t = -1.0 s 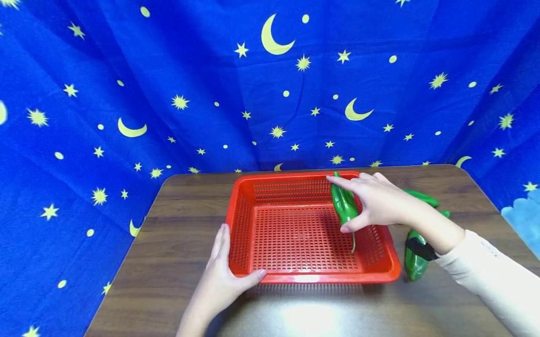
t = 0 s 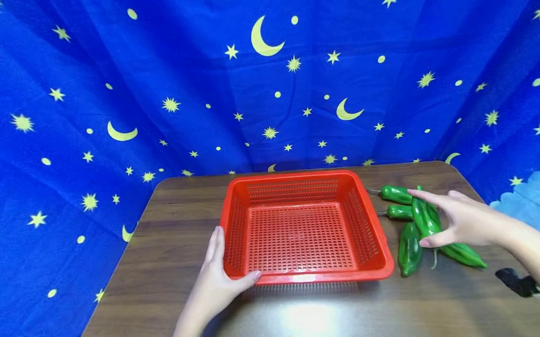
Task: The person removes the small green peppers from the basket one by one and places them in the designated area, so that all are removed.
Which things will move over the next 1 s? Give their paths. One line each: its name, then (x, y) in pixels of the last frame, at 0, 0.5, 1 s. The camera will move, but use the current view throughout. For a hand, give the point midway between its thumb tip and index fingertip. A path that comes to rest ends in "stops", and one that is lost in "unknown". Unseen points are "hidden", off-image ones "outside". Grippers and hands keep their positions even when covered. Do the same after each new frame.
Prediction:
small green pepper: (426, 220) (431, 246) (425, 254)
right hand: (412, 217) (416, 244) (409, 251)

